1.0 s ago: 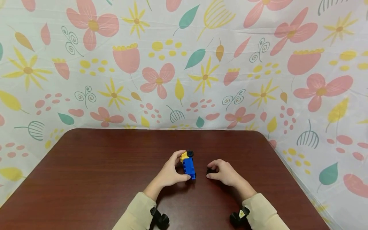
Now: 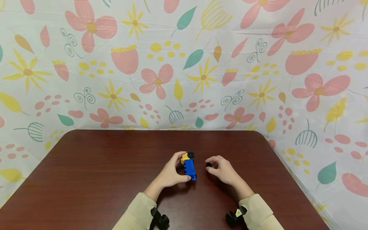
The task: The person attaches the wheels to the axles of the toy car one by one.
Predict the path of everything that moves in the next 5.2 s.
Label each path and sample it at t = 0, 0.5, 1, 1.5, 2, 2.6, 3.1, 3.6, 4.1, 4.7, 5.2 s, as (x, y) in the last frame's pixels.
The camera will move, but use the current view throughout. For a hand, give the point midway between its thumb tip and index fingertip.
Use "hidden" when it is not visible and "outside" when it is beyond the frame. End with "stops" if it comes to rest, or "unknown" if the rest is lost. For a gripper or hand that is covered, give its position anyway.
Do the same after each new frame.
small black toy wheel: (209, 165) (206, 160) (202, 158) (196, 160) (193, 161) (192, 163) (192, 165) (192, 165) (192, 166) (192, 167) (192, 164)
right hand: (212, 165) (210, 161) (205, 159) (203, 161) (200, 165) (197, 163) (197, 160) (195, 159) (195, 160) (195, 162) (198, 158)

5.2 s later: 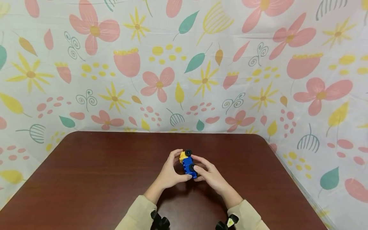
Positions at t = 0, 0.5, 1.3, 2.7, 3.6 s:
blue and yellow toy car: (188, 164) (185, 160) (185, 158) (184, 152) (182, 156)
small black toy wheel: (193, 167) (189, 160) (192, 153) hidden hidden
left hand: (192, 162) (187, 156) (185, 154) (181, 151) (181, 156)
right hand: (198, 161) (196, 165) (196, 160) (201, 151) (199, 153)

